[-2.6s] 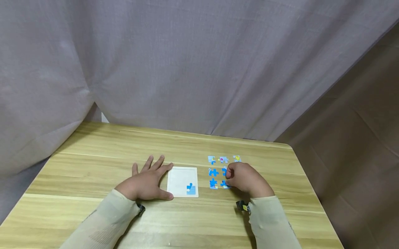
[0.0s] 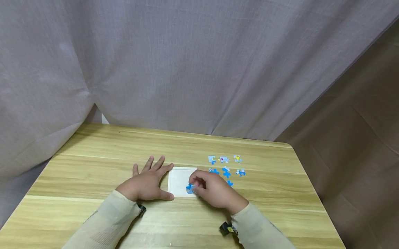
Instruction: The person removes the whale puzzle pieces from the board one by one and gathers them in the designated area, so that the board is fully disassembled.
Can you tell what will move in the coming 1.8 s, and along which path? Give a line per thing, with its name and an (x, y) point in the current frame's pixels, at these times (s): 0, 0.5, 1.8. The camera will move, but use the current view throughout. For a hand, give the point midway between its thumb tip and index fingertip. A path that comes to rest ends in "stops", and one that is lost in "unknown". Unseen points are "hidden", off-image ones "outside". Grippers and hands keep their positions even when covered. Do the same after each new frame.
light blue corner puzzle piece: (190, 189) (211, 175) hidden
right hand: (199, 185) (219, 172) unknown

